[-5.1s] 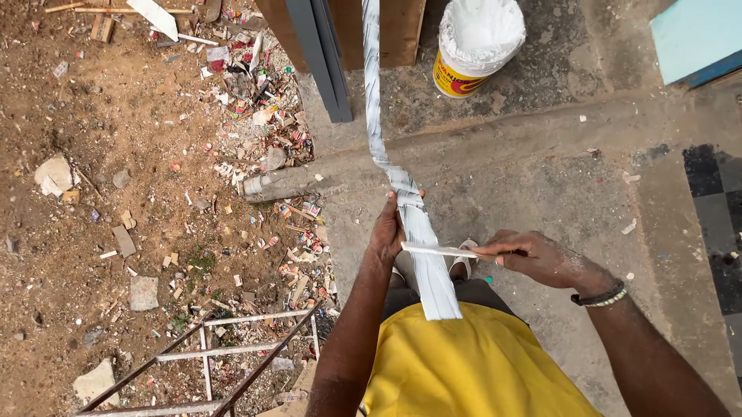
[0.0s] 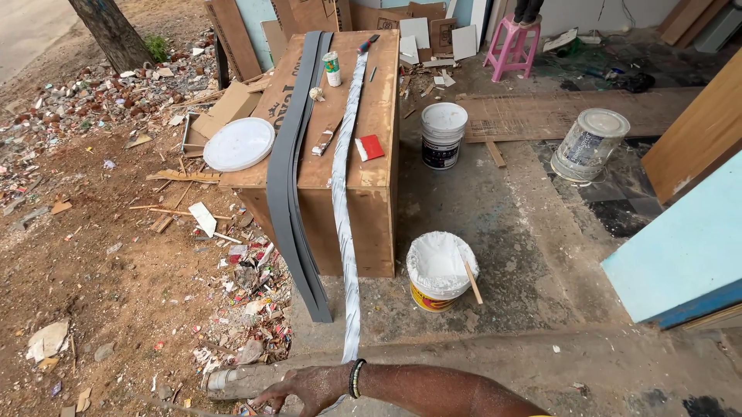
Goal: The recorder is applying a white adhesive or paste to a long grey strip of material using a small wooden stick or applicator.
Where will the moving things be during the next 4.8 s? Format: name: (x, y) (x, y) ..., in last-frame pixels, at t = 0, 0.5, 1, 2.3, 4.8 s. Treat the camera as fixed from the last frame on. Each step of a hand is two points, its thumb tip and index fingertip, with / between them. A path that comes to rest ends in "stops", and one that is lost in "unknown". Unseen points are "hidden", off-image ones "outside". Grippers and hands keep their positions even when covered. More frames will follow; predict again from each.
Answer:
long grey strip coated with white paste: (344, 237) (347, 238) (324, 287) (262, 340) (281, 398)
right hand: outside/(255, 399) outside/(260, 396) outside/(277, 396) outside (396, 390)/(381, 392)

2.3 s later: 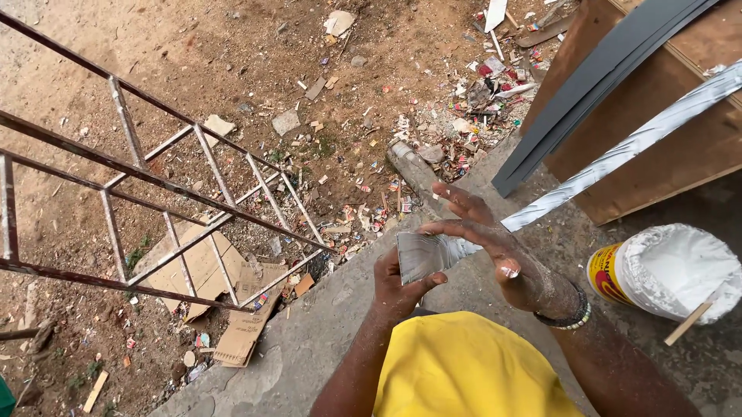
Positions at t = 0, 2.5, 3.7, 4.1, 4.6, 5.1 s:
long grey strip coated with white paste: (568, 191) (507, 242) (682, 165) (625, 212) (686, 239) (612, 242)
left hand: (445, 277)/(430, 251) (423, 257)/(396, 218) (602, 271)/(591, 220) outside outside (542, 253)/(526, 278)
right hand: (514, 269)/(426, 226) (542, 325)/(526, 310) (557, 299)/(620, 270) (611, 352)/(641, 339) outside outside

